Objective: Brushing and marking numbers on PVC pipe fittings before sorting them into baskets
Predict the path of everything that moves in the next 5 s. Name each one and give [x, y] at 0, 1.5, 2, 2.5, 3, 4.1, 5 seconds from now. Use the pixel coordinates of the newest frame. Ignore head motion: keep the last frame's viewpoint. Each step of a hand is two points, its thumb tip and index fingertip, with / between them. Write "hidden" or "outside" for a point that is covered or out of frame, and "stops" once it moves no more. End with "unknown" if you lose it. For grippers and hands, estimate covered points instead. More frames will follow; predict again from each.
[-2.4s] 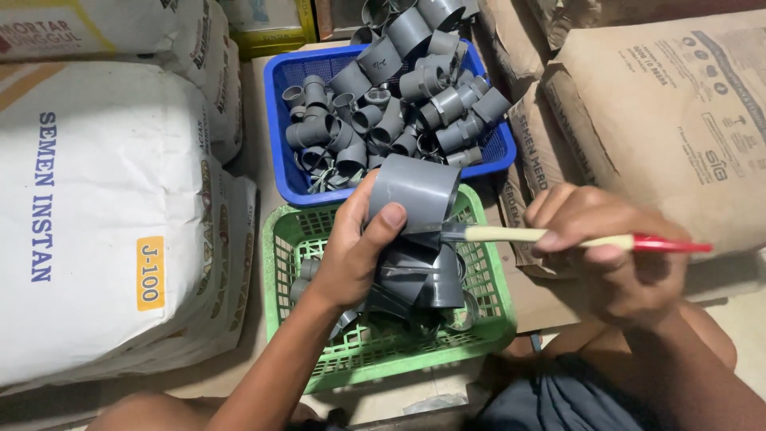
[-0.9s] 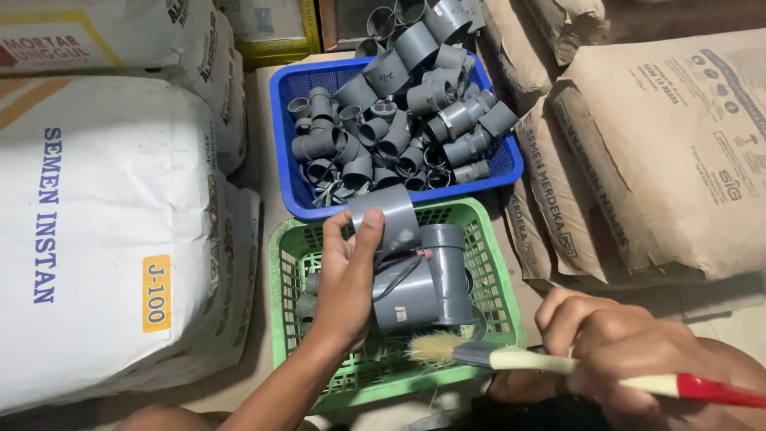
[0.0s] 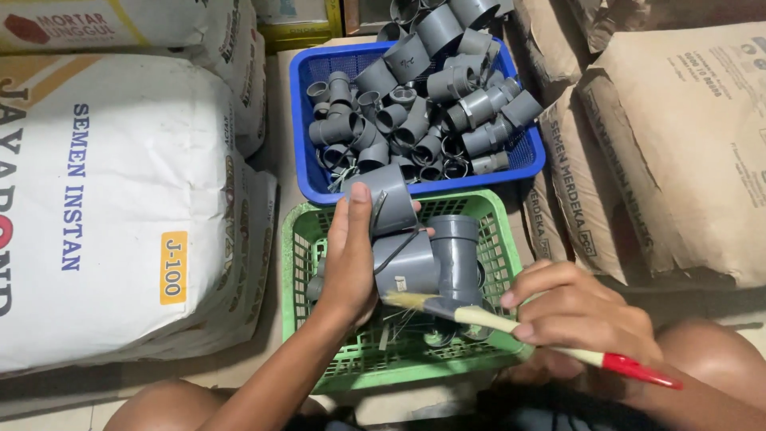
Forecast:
paintbrush with cream handle and red tip: [517, 328] [537, 263] [538, 266] [536, 246] [515, 261] [489, 250] [479, 263]
tied bunch of gray PVC couplings: [393, 237] [408, 248] [412, 248] [412, 249] [403, 246] [422, 230] [402, 239]
left hand: [355, 195]/[388, 194] [360, 204]/[403, 217] [386, 207]/[418, 202] [396, 218]/[421, 202] [356, 199]/[402, 207] [406, 245]/[419, 211] [377, 217]/[410, 221]
right hand: [545, 367]/[527, 333] [566, 300]/[558, 275] [558, 313]/[545, 287] [560, 284]/[549, 264] [509, 273]/[483, 252] [469, 282]/[453, 223] [487, 300]/[476, 277]

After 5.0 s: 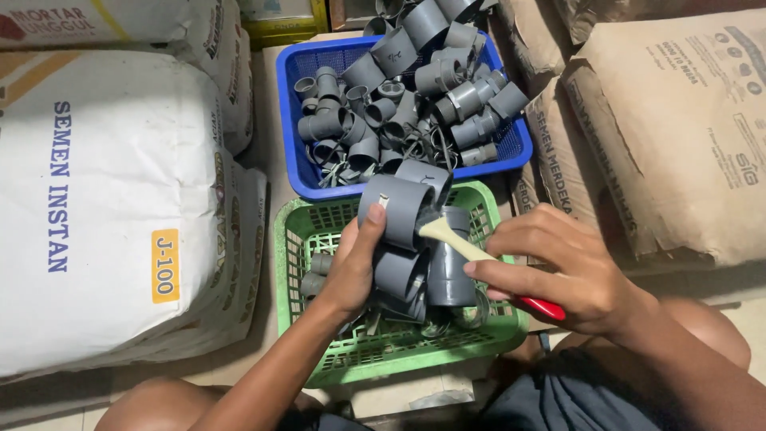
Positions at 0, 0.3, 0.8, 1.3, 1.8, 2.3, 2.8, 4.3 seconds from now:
paintbrush with cream handle and red tip: [475, 255] [493, 237] [467, 260] [494, 253] [458, 288] [480, 290] [490, 287] [464, 291]
tied bunch of gray PVC couplings: [399, 233] [398, 234] [404, 238] [378, 219] [391, 223] [380, 214] stops
left hand: [373, 212]/[406, 216] [374, 212]/[407, 219] [377, 213]/[407, 226] [330, 189]/[384, 183] [355, 197]/[392, 201] [339, 185]/[389, 185] [341, 189]/[392, 188] [358, 201]/[385, 204]
right hand: [484, 291]/[473, 269] [519, 276]/[503, 259] [490, 293]/[472, 273] [533, 274]/[510, 264] [480, 320]/[467, 308] [476, 311]/[464, 292] [491, 317]/[476, 299] [466, 313]/[445, 300]

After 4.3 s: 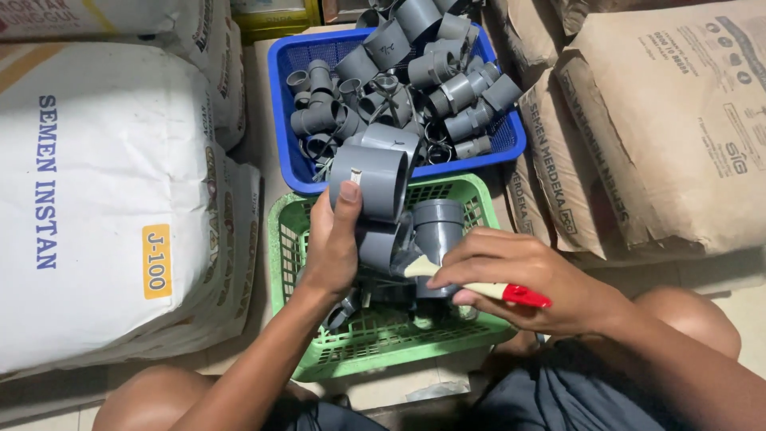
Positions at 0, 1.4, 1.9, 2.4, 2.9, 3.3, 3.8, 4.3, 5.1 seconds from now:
paintbrush with cream handle and red tip: [455, 279] [532, 362] [582, 291] [652, 193] [530, 200] [494, 234] [488, 250] [487, 250] [501, 238]
tied bunch of gray PVC couplings: [373, 208] [390, 216] [383, 216] [380, 199] [402, 223] [394, 222] [404, 220] [397, 220] [405, 229]
left hand: [349, 190]/[376, 195] [372, 197]/[398, 190] [365, 191]/[391, 201] [353, 167]/[389, 171] [375, 200]/[405, 195] [368, 198]/[394, 200] [402, 208]/[412, 209] [386, 197]/[403, 201] [396, 218]/[413, 190]
right hand: [457, 301]/[436, 288] [556, 415]/[555, 414] unknown

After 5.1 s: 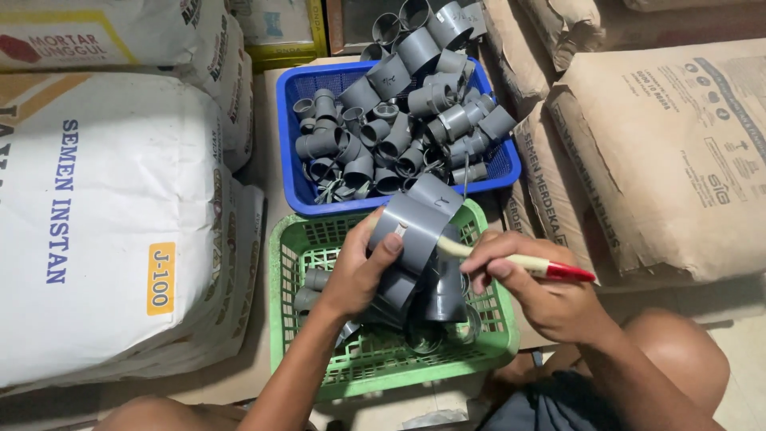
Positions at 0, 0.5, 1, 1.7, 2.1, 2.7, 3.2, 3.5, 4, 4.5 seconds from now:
paintbrush with cream handle and red tip: [497, 260] [515, 239] [494, 258] [479, 264] [472, 292] [528, 259] [469, 246] [507, 229] [506, 236] [506, 241]
tied bunch of gray PVC couplings: [406, 249] [393, 235] [391, 230] [370, 218] [382, 222] [372, 218] [397, 234] [436, 230] [423, 243] [397, 230]
left hand: [397, 238]/[414, 212] [379, 219]/[397, 218] [375, 211]/[394, 215] [308, 189]/[374, 192] [354, 198]/[381, 204] [355, 172]/[361, 181] [354, 191]/[383, 188] [425, 237]/[414, 208] [411, 218]/[412, 212] [361, 210]/[383, 200]
right hand: [485, 272]/[464, 269] [518, 246]/[484, 241] [514, 262]/[469, 251] [498, 275]/[461, 265] [459, 296]/[441, 295] [507, 252]/[485, 271] [436, 266]/[426, 241] [464, 225]/[458, 212] [520, 209]/[468, 203] [503, 254]/[492, 240]

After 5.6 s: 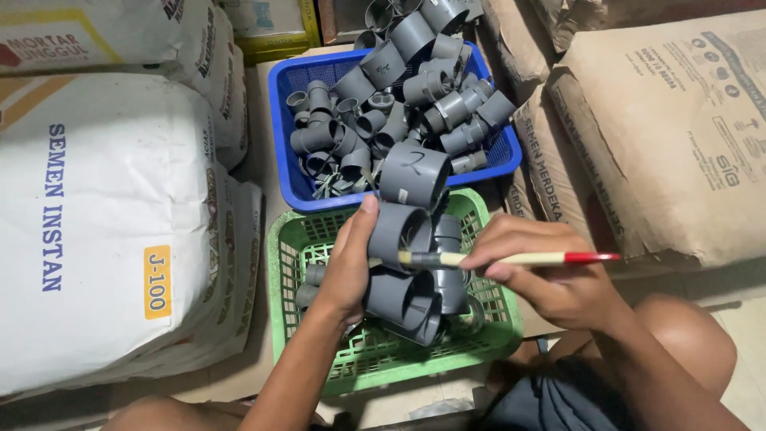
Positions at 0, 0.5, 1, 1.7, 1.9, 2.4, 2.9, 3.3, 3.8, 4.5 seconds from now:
paintbrush with cream handle and red tip: [491, 260] [489, 283] [495, 291] [480, 282] [483, 273] [475, 325] [500, 322] [536, 321] [530, 303] [485, 288]
tied bunch of gray PVC couplings: [403, 239] [384, 227] [380, 221] [368, 210] [371, 216] [370, 218] [359, 220] [358, 219] [368, 216] [391, 222]
left hand: [366, 205]/[395, 200] [329, 188]/[385, 189] [328, 191]/[370, 190] [318, 193]/[359, 185] [320, 194]/[366, 192] [320, 188]/[360, 191] [280, 174]/[337, 176] [292, 172]/[347, 170] [309, 181]/[363, 180] [358, 206]/[369, 185]
right hand: [489, 278]/[468, 271] [467, 297]/[461, 288] [471, 311]/[475, 295] [474, 282]/[452, 278] [476, 280]/[446, 273] [473, 362]/[445, 330] [472, 341]/[469, 334] [501, 343]/[503, 346] [536, 327]/[501, 312] [465, 308]/[450, 275]

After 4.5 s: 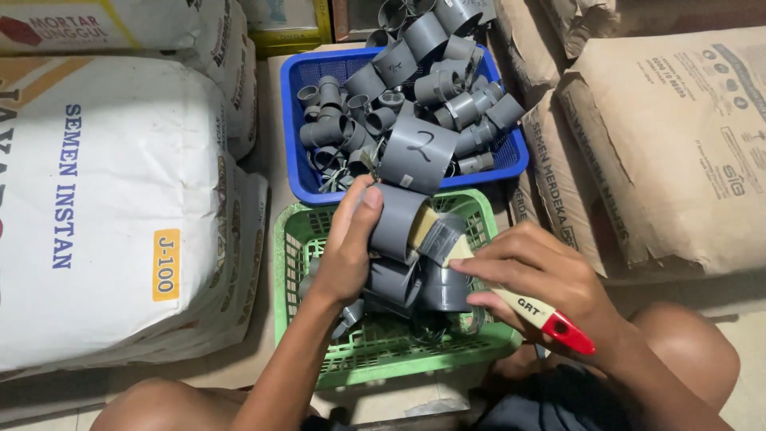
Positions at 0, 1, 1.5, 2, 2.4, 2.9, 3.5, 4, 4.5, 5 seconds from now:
paintbrush with cream handle and red tip: [493, 284] [534, 226] [522, 248] [535, 237] [508, 253] [541, 228] [589, 276] [592, 316] [595, 357] [496, 297]
left hand: [369, 200]/[378, 181] [366, 210]/[374, 190] [367, 209]/[385, 193] [375, 212]/[398, 196] [371, 210]/[402, 198] [374, 210]/[399, 196] [366, 208]/[388, 191] [372, 203]/[389, 198] [351, 207]/[377, 197] [380, 206]/[396, 199]
right hand: [472, 304]/[459, 269] [516, 241]/[506, 218] [508, 259]/[491, 239] [509, 246]/[496, 224] [500, 257]/[483, 239] [515, 246]/[500, 226] [574, 291]/[547, 288] outside [576, 362]/[575, 359] [467, 312]/[458, 293]

